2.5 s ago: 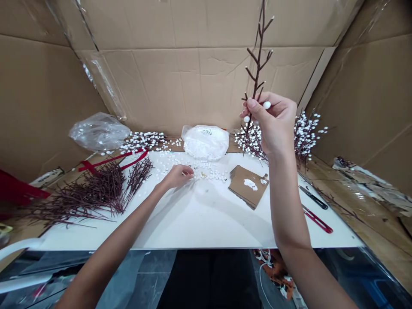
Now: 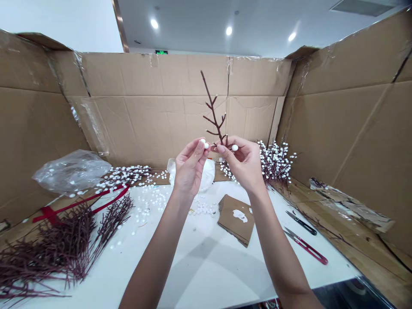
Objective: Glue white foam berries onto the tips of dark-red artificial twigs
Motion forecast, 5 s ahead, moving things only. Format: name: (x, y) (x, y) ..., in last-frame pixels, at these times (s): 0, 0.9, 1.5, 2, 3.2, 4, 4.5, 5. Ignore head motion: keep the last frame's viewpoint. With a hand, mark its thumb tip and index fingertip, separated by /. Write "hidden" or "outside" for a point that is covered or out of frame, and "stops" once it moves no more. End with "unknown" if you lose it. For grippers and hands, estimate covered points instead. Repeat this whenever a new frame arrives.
dark-red artificial twig: (221, 140) (216, 143) (215, 146) (216, 148) (213, 147) (216, 144) (214, 144) (218, 144)
right hand: (216, 146)/(219, 152) (211, 147)/(215, 155) (213, 150)/(211, 155) (212, 150)/(211, 156) (210, 150)/(207, 155) (212, 147)/(213, 156) (211, 148)/(212, 156) (214, 145)/(220, 157)

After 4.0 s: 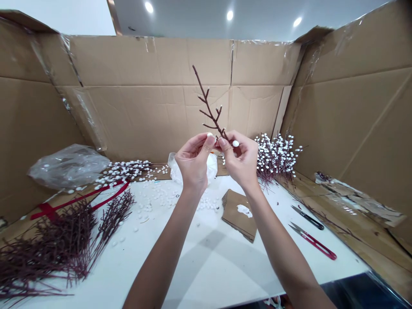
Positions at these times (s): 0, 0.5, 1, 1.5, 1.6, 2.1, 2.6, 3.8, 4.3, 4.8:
dark-red artificial twig: (222, 135) (220, 135) (225, 134) (224, 136) (224, 137) (224, 137) (222, 138) (222, 138) (219, 137) (203, 137)
left hand: (214, 137)/(209, 135) (215, 138)/(210, 135) (207, 132)/(208, 134) (212, 135)/(214, 137) (213, 136)/(215, 137) (213, 139)/(216, 140) (212, 141)/(215, 143) (214, 140)/(216, 139) (211, 138)/(213, 140) (205, 135)/(202, 133)
right hand: (218, 138)/(218, 148) (217, 139)/(217, 149) (220, 136)/(226, 149) (220, 140)/(232, 153) (220, 139)/(232, 152) (220, 142)/(228, 153) (217, 141)/(226, 154) (216, 140)/(221, 152) (215, 140)/(221, 151) (200, 145)/(206, 156)

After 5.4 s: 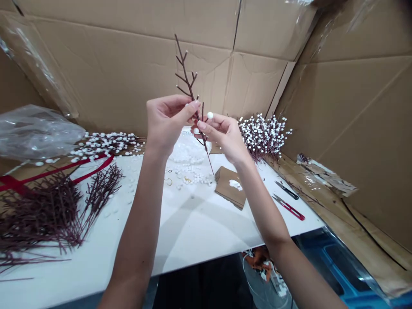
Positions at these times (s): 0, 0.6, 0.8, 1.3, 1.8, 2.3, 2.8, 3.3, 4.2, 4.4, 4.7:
dark-red artificial twig: (196, 109) (195, 116) (195, 116) (198, 129) (201, 128) (206, 127) (207, 129) (206, 129) (206, 129) (206, 125) (193, 114)
white foam berry: hidden hidden hidden hidden hidden (195, 119) (197, 117) (199, 119) (198, 119) (197, 115) (182, 105)
white foam berry: hidden hidden hidden hidden hidden (225, 101) (215, 104) (214, 109) (211, 112) (210, 107) (192, 93)
left hand: (204, 103)/(199, 110) (201, 116)/(200, 121) (201, 117)/(200, 122) (202, 120)/(201, 126) (209, 120)/(206, 129) (215, 123)/(210, 123) (215, 120)/(210, 124) (213, 119)/(210, 127) (213, 121)/(212, 126) (215, 118)/(212, 119) (198, 106)/(195, 105)
right hand: (201, 121)/(199, 122) (209, 181)/(208, 181) (208, 179)/(209, 180) (199, 178)/(202, 177) (200, 165)/(203, 166) (224, 103)/(227, 100) (216, 107)/(216, 105) (215, 110)/(214, 108) (211, 114)/(210, 111) (223, 107)/(223, 98) (214, 160)/(205, 153)

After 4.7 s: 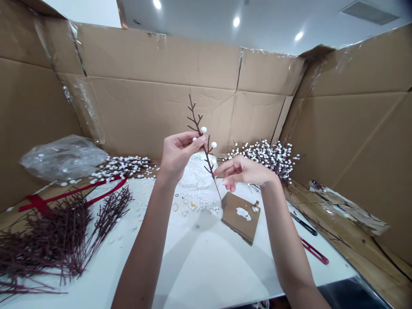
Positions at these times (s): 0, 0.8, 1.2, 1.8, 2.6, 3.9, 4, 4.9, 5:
dark-red artificial twig: (203, 146) (216, 164) (215, 163) (196, 148) (190, 143) (204, 154) (204, 154) (212, 163) (212, 163)
white foam berry: (194, 139) (211, 153) (211, 153) hidden hidden hidden hidden (211, 147) (211, 147)
white foam berry: (203, 130) (222, 148) (222, 149) (190, 127) (194, 134) (209, 147) (208, 147) (229, 140) (230, 140)
left hand: (208, 140)/(206, 138) (224, 155)/(222, 158) (224, 155)/(222, 158) (195, 136)/(192, 135) (189, 128)/(191, 133) (211, 137)/(209, 143) (209, 135)/(209, 143) (223, 143)/(217, 155) (223, 143)/(218, 155)
right hand: (222, 187)/(213, 179) (224, 148)/(223, 147) (222, 149)/(221, 148) (210, 198)/(205, 200) (200, 187)/(204, 191) (202, 198)/(206, 200) (202, 200)/(205, 200) (232, 139)/(232, 141) (231, 138)/(232, 140)

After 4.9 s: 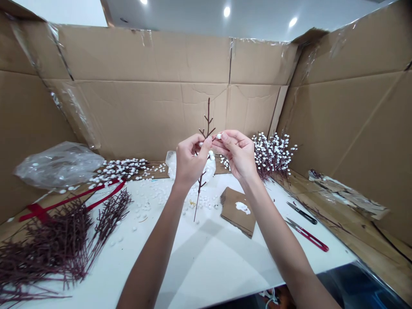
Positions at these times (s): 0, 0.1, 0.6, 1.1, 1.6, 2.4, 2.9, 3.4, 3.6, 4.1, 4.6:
dark-red artificial twig: (203, 160) (203, 160) (202, 160) (201, 160) (203, 159) (202, 160) (198, 156) (185, 155) (191, 153) (189, 158) (189, 159)
white foam berry: hidden hidden hidden hidden hidden hidden hidden (176, 142) (181, 142) (180, 152) (181, 154)
white foam berry: (200, 144) (200, 144) (200, 144) (200, 145) (201, 146) (200, 146) (189, 134) (176, 120) (180, 121) (177, 135) (178, 134)
white foam berry: (219, 136) (220, 135) (217, 137) (216, 138) (216, 138) (213, 140) (206, 135) (185, 131) (193, 129) (192, 143) (192, 142)
left hand: (213, 140)/(208, 153) (213, 139)/(209, 153) (213, 140)/(209, 154) (212, 140)/(209, 154) (211, 140)/(210, 153) (211, 141)/(209, 154) (205, 135)/(204, 149) (167, 121)/(191, 128) (154, 119)/(189, 128) (192, 133)/(191, 138) (196, 132)/(186, 144)
right hand: (221, 135)/(222, 136) (220, 134)/(222, 136) (218, 136)/(219, 138) (216, 137)/(216, 139) (217, 137)/(216, 138) (214, 140)/(214, 140) (219, 136)/(211, 138) (185, 193)/(188, 198) (185, 190)/(192, 190) (185, 197)/(192, 199) (201, 209)/(194, 206)

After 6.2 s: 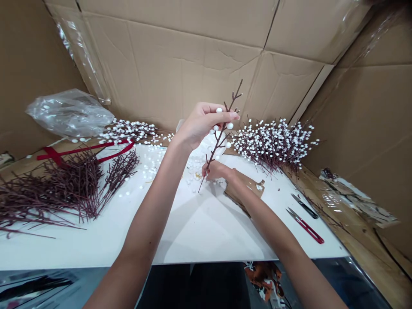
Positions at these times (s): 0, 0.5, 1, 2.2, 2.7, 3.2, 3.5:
dark-red artificial twig: (218, 138) (217, 143) (205, 131) (219, 133) (216, 137) (221, 136) (220, 137)
white foam berry: (212, 131) (205, 128) (198, 125) hidden hidden hidden hidden
white foam berry: (219, 111) (216, 109) hidden (213, 109) (205, 109) (210, 110) (211, 111)
white foam berry: (230, 125) (228, 124) (210, 112) (226, 124) hidden hidden hidden
left hand: (238, 119)/(226, 125) (237, 116)/(220, 125) (218, 101)/(212, 106) (234, 114)/(227, 118) (228, 113)/(223, 113) (230, 116)/(225, 117) (232, 118)/(227, 118)
right hand: (200, 175)/(200, 172) (231, 113)/(230, 115) (220, 164)/(220, 159) (230, 200)/(223, 200) (240, 99)/(241, 98) (239, 100)/(240, 100) (237, 102)/(238, 101)

